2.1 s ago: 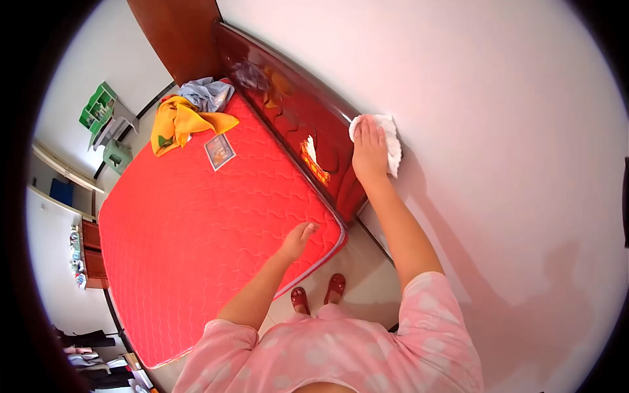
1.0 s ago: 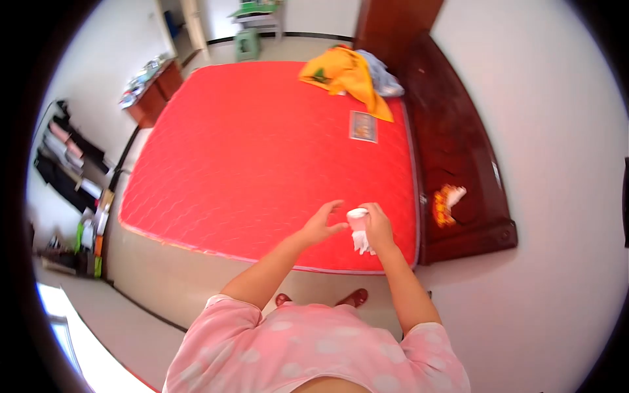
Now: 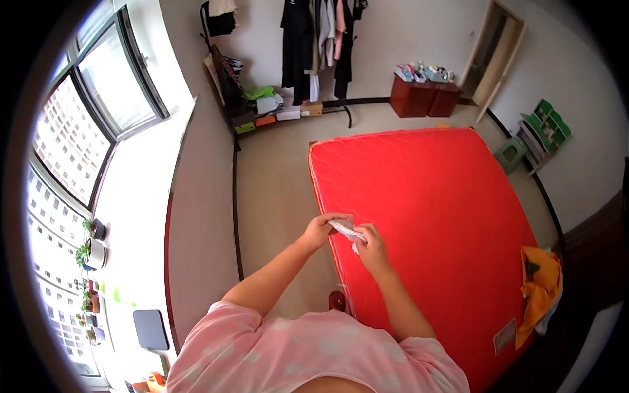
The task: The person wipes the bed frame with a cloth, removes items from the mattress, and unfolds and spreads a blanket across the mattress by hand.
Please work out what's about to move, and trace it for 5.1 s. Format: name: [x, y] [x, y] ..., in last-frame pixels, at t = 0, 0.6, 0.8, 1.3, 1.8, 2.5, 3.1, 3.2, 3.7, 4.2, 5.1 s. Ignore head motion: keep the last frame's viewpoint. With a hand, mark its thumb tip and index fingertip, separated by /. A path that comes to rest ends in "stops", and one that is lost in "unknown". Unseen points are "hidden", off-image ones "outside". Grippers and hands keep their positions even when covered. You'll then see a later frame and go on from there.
small white wiping cloth: [347, 232] [285, 111] [289, 90] [304, 59] [322, 51] [362, 50] [406, 59] [409, 60] [428, 59] [443, 58] hidden
left hand: [336, 223]/[347, 216] [289, 120]/[290, 117] [292, 101]/[296, 96] [306, 66]/[311, 63] [320, 58]/[323, 58] [362, 62]/[367, 62] [403, 66]/[405, 66] [406, 66]/[409, 67] [423, 67]/[426, 67] [466, 70]/[466, 71] [504, 93]/[504, 94]
right hand: [358, 238]/[358, 230] [298, 126]/[298, 118] [300, 106]/[302, 97] [312, 75]/[314, 72] [328, 65]/[331, 65] [362, 64]/[367, 64] [408, 65]/[414, 65] [412, 67]/[418, 67] [431, 64]/[435, 65] [463, 70]/[464, 72] [503, 93]/[502, 94]

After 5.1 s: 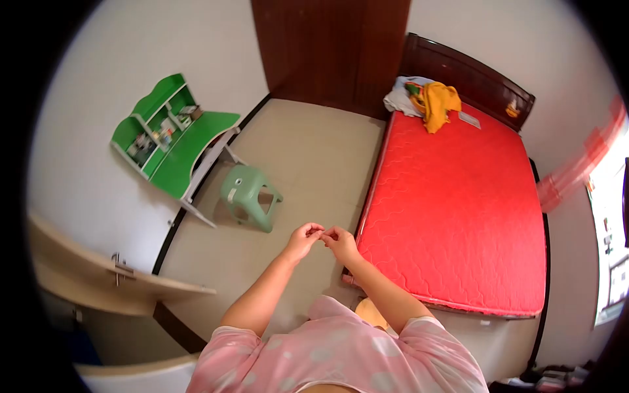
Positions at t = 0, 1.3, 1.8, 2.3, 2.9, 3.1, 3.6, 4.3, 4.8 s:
yellow floral blanket bundled with white fabric: [433, 102] [433, 102] [433, 102] [433, 102] [428, 103] [429, 105] [426, 111] [425, 96] [415, 83]
left hand: [320, 232]/[323, 230] [368, 81]/[371, 82] [380, 74]/[382, 75] [393, 75]/[394, 76] [410, 86]/[402, 88] [408, 89]/[397, 89] [409, 88]/[402, 94] [413, 88]/[413, 92] [407, 81]/[407, 86]
right hand: [324, 236]/[325, 237] [379, 88]/[379, 89] [397, 83]/[402, 85] [422, 85]/[433, 83] [418, 92]/[420, 94] [420, 93]/[423, 97] [437, 102]/[444, 110] [418, 90]/[421, 92] [399, 72]/[404, 74]

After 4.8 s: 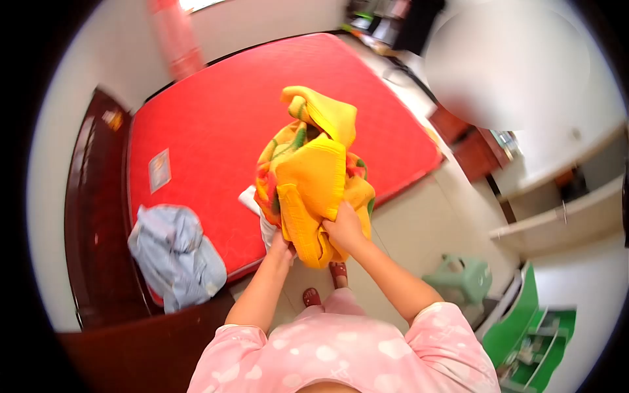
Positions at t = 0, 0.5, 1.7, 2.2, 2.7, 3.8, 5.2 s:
yellow floral blanket bundled with white fabric: [313, 182] [506, 236] [537, 327] [562, 323] [555, 323] hidden hidden
light blue floral quilted blanket: [175, 255] [175, 255] [175, 255] [175, 255] [175, 255] [170, 257] [174, 224]
left hand: [291, 215]/[300, 212] [477, 228]/[480, 231] [527, 327]/[525, 320] [535, 297]/[532, 292] [494, 225]/[492, 224] [175, 247]/[173, 256] [104, 203]/[111, 202]
right hand: [328, 219]/[330, 203] [493, 259]/[500, 249] [527, 339]/[532, 340] [550, 313]/[561, 312] [498, 232]/[496, 234] [188, 208]/[191, 210] [159, 217]/[150, 194]

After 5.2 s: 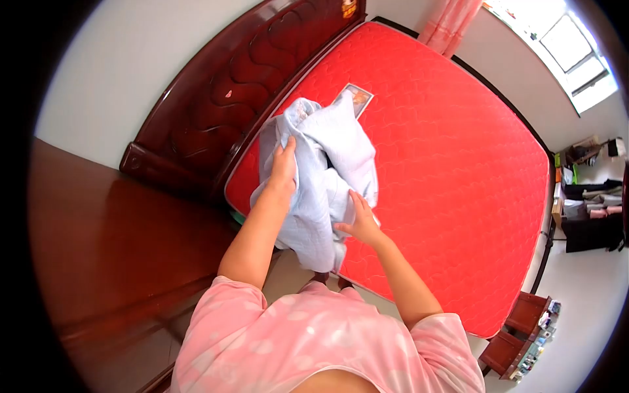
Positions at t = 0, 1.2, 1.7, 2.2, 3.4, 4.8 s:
light blue floral quilted blanket: [319, 177] [399, 193] [385, 191] [389, 194] [402, 190] [419, 207]
left hand: [292, 136]/[299, 137] [357, 225]/[342, 207] [341, 234]/[329, 216] [328, 223]/[311, 207] [362, 195]/[361, 191] [348, 233]/[337, 227]
right hand: [339, 224]/[353, 192] [474, 253]/[473, 255] [361, 214]/[367, 213] [481, 251]/[480, 246] [438, 221]/[434, 216] [401, 212]/[397, 214]

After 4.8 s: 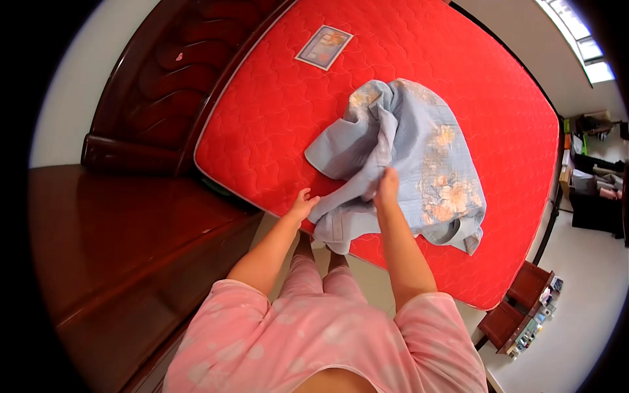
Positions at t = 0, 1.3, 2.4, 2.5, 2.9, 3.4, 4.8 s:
light blue floral quilted blanket: [405, 165] [393, 167] [326, 160] [325, 149] [267, 116] [298, 139] [292, 122]
left hand: [319, 197]/[308, 188] [312, 223]/[316, 215] [222, 163]/[221, 163] [224, 156]/[222, 156] [183, 135]/[183, 139] [225, 176]/[217, 182] [206, 148]/[204, 150]
right hand: [386, 170]/[380, 171] [352, 184]/[356, 183] [339, 63]/[337, 64] [319, 71]/[318, 74] [258, 49]/[258, 51] [255, 139]/[254, 127] [270, 138]/[275, 137]

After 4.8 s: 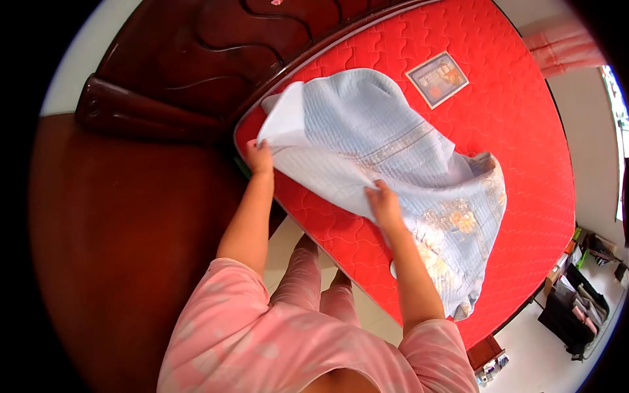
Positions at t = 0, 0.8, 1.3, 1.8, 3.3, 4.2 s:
light blue floral quilted blanket: [393, 177] [358, 167] [346, 151] [344, 139] [426, 221] [450, 260]
left hand: [264, 140]/[259, 140] [296, 161]/[281, 144] [305, 160]/[295, 140] [293, 158]/[284, 136] [372, 265]/[373, 251] [403, 272]/[402, 258]
right hand: [367, 192]/[370, 189] [401, 124]/[424, 107] [401, 76]/[401, 76] [366, 85]/[378, 60] [436, 295]/[452, 291] [417, 312]/[422, 305]

